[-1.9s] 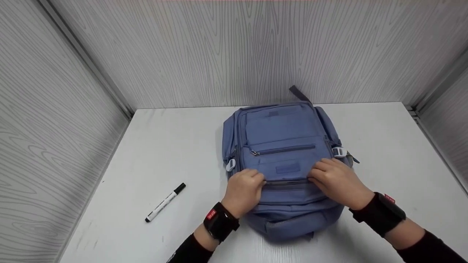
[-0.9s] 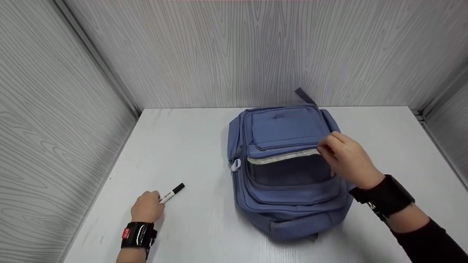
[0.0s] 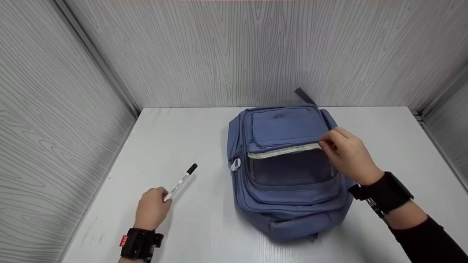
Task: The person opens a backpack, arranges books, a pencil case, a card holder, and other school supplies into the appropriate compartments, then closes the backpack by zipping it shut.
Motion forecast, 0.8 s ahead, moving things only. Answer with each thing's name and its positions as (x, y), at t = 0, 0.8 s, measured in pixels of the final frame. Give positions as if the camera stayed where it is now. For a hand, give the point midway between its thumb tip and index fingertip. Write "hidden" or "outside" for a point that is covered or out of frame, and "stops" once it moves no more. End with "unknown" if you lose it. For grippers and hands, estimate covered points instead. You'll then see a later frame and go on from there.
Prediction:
white marker with black cap: (179, 184) (266, 166)
left hand: (168, 196) (257, 175)

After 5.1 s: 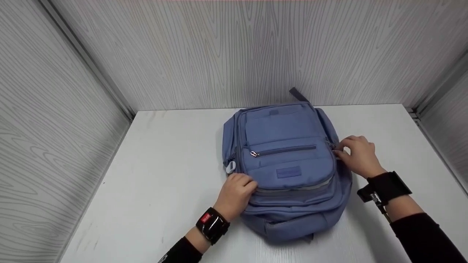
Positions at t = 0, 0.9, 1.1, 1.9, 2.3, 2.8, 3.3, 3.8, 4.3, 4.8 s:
left hand: (252, 181) (252, 181) (252, 181) (251, 179) (251, 178) (251, 178) (253, 181) (279, 201) (277, 203) (258, 199)
right hand: (333, 149) (339, 179) (339, 185) (318, 198) (296, 200) (276, 202) (285, 203) (302, 189) (301, 185) (303, 184)

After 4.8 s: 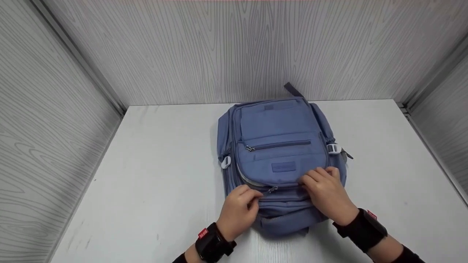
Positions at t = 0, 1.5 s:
left hand: (254, 194) (219, 138)

